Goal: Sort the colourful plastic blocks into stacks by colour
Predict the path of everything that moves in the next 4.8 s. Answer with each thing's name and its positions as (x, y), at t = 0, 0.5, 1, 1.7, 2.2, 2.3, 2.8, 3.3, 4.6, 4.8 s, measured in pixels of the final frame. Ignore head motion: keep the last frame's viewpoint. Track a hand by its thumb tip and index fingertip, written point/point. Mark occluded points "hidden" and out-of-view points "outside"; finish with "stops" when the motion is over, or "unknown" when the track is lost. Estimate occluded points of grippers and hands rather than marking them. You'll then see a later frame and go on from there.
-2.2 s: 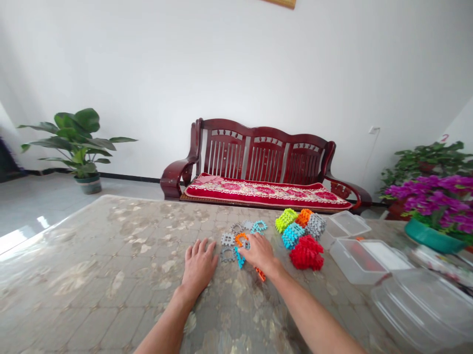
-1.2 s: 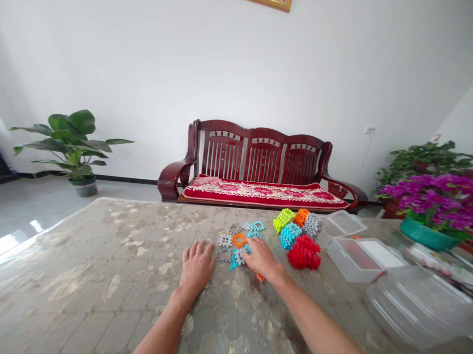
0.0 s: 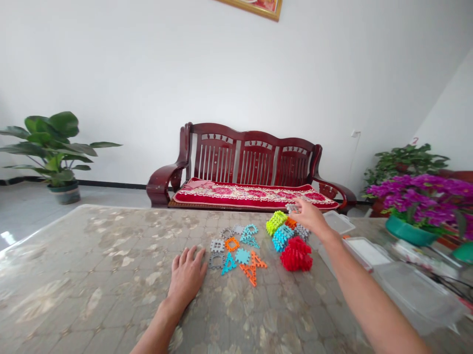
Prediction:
grey perforated square block: (293, 208) (299, 214) (305, 220) (305, 220) (305, 220) (305, 220) (305, 220) (305, 220) hidden hidden
grey ring block: (228, 233) (228, 233) (228, 233) (228, 233) (225, 233) (225, 234) (244, 235) (250, 241) (306, 211) (308, 213)

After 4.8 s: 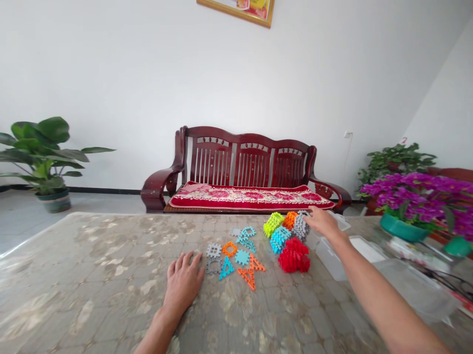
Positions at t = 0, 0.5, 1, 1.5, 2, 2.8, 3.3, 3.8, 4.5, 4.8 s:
solid grey square block: (236, 232) (236, 232) (236, 232) (236, 233) (242, 253) (243, 251) (302, 213) stops
right hand: (307, 217)/(307, 210) (273, 221)/(266, 215) (237, 235)/(236, 226) (236, 229)/(233, 230) (243, 239)/(237, 238) (246, 257)/(242, 241) (301, 216)/(305, 204) (303, 212)/(304, 204) (247, 243)/(243, 236) (248, 245)/(244, 239)

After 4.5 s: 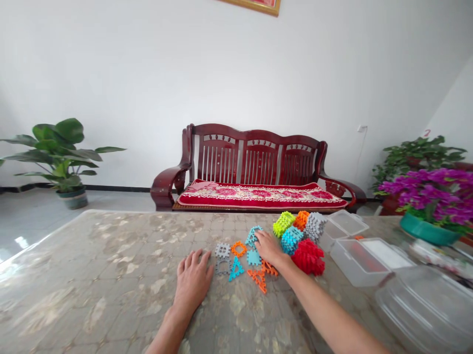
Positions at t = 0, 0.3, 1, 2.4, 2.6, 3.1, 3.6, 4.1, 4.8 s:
light blue ring block: (256, 232) (252, 239) (253, 237) (293, 229) stops
right hand: (256, 242)/(252, 235) (258, 244)/(253, 238) (254, 240)/(253, 236) (300, 234)/(291, 220) unknown

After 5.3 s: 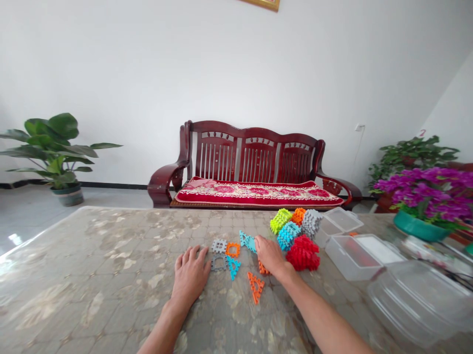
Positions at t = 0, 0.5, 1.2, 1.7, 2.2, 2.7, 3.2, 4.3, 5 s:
solid light blue square block: (251, 244) (251, 242) (254, 239) (257, 242) (252, 255) (246, 252) (271, 222) (289, 225) (291, 230)
right hand: (256, 240)/(255, 246) (255, 241)/(255, 244) (257, 236)/(257, 241) (259, 244)/(260, 243) (262, 255)/(254, 243) (249, 260)/(243, 244) (271, 229)/(272, 214) (288, 222)/(286, 216) (253, 257)/(252, 245)

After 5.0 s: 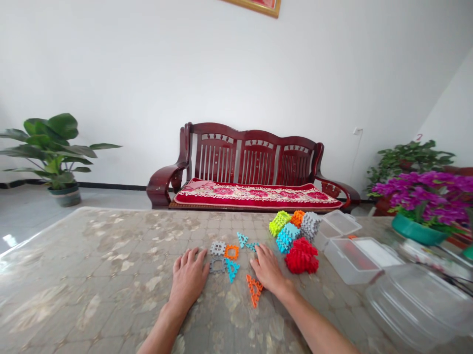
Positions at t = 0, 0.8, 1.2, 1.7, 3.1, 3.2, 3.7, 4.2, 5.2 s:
orange triangle block: (254, 289) (254, 289) (256, 292) (238, 261) stops
orange triangle block: (258, 270) (253, 269) (254, 270) (250, 261) (253, 262) (253, 262) (251, 261) stops
bright blue triangle block: (231, 268) (231, 268) (231, 268) (229, 257) stops
left hand: (204, 262)/(206, 251) (214, 265)/(220, 251) (262, 327)/(271, 308) (232, 274)/(236, 255) (215, 260)/(210, 249) (215, 260)/(210, 249) (216, 261)/(210, 249) (220, 262)/(217, 249) (217, 263)/(219, 250)
right hand: (252, 259)/(251, 247) (262, 244)/(254, 244) (262, 243)/(253, 246) (261, 243)/(253, 247) (254, 247)/(248, 249) (254, 247)/(248, 249) (252, 247)/(246, 248) stops

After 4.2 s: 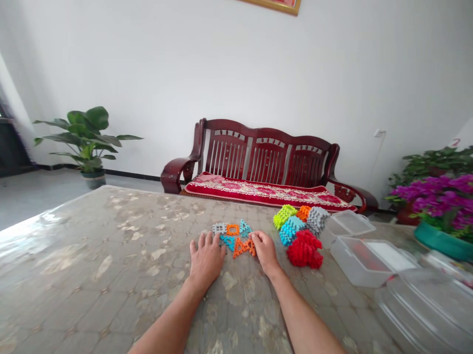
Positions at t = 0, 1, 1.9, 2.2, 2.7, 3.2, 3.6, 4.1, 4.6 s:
left hand: (221, 246)/(220, 234) (218, 246)/(222, 235) (220, 254)/(221, 241) (219, 250)/(223, 242) (217, 237)/(220, 232) (219, 240)/(223, 234) (218, 239)/(222, 233) stops

